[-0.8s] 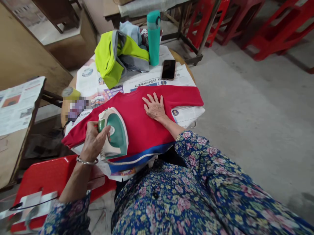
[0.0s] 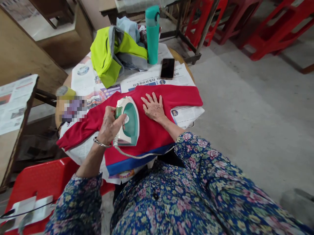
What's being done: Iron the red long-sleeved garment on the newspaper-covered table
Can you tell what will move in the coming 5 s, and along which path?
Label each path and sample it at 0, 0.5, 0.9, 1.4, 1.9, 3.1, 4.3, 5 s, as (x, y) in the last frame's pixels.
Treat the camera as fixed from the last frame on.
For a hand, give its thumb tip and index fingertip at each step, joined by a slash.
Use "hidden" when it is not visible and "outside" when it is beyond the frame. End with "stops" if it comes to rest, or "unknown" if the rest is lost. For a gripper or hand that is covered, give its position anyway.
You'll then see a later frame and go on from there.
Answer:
green and white iron: (128, 121) (112, 135) (128, 150) (128, 123) hidden (155, 141) hidden (154, 111)
left hand: (126, 115)/(116, 112) (110, 127)/(99, 126) (128, 146)/(118, 144) (127, 116)/(116, 113) unknown
right hand: (143, 106)/(139, 98) (143, 106)/(140, 98) (144, 105)/(140, 97) (140, 107)/(139, 98) (141, 106)/(139, 98) (150, 102)/(144, 98) (161, 81)/(156, 88) (162, 90)/(156, 89)

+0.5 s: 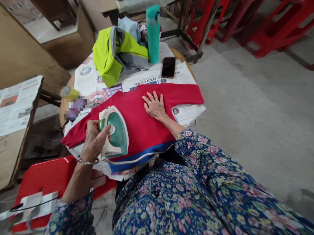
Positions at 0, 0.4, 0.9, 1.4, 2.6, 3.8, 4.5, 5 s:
green and white iron: (114, 133) (129, 148) (130, 121) hidden (156, 138) hidden (155, 109) (148, 96)
left hand: (112, 125)/(101, 124) (129, 144)/(120, 142) (128, 114)/(118, 112) unknown
right hand: (144, 104)/(141, 97) (145, 104)/(141, 96) (141, 106)/(141, 97) (142, 105)/(140, 97) (151, 101)/(145, 97) (162, 80)/(157, 87) (163, 89)/(157, 88) (158, 93)/(154, 93)

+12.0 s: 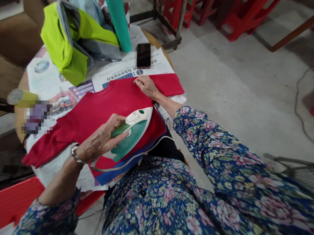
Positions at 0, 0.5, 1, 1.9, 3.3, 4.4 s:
green and white iron: (132, 133) (133, 138) (131, 143) (123, 109) (131, 104) (146, 109)
left hand: (129, 133)/(126, 125) (129, 138)/(131, 129) (130, 146)/(131, 138) (122, 100)/(113, 94) (130, 84)/(125, 85) (142, 146)/(145, 136)
right hand: (133, 82)/(132, 86) (138, 87)/(132, 88) (140, 91)/(134, 91) (143, 86)/(136, 83) (129, 87)/(136, 96) (141, 102)/(149, 106)

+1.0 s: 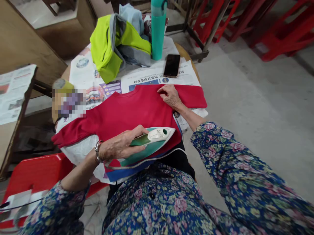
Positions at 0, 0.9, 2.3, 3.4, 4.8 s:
green and white iron: (148, 144) (145, 110) (153, 106) (167, 114) (163, 114)
left hand: (147, 146)/(148, 138) (146, 101)/(139, 95) (156, 87)/(151, 88) (153, 149)/(158, 140) (129, 128)/(125, 118)
right hand: (161, 95)/(155, 94) (165, 92)/(158, 87) (155, 91)/(159, 100) (163, 107)/(171, 112) (161, 112)/(163, 108)

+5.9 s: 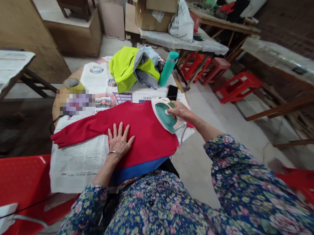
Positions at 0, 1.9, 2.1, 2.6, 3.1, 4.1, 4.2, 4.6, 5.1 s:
green and white iron: hidden hidden (128, 122) (130, 135) (131, 164) (138, 159) (139, 158) (169, 145) (144, 151)
left hand: (132, 136)/(128, 125) (117, 143)/(120, 135) (113, 144)/(115, 135) (90, 131)/(96, 126) (103, 116)/(108, 122) (112, 125)/(107, 119) stops

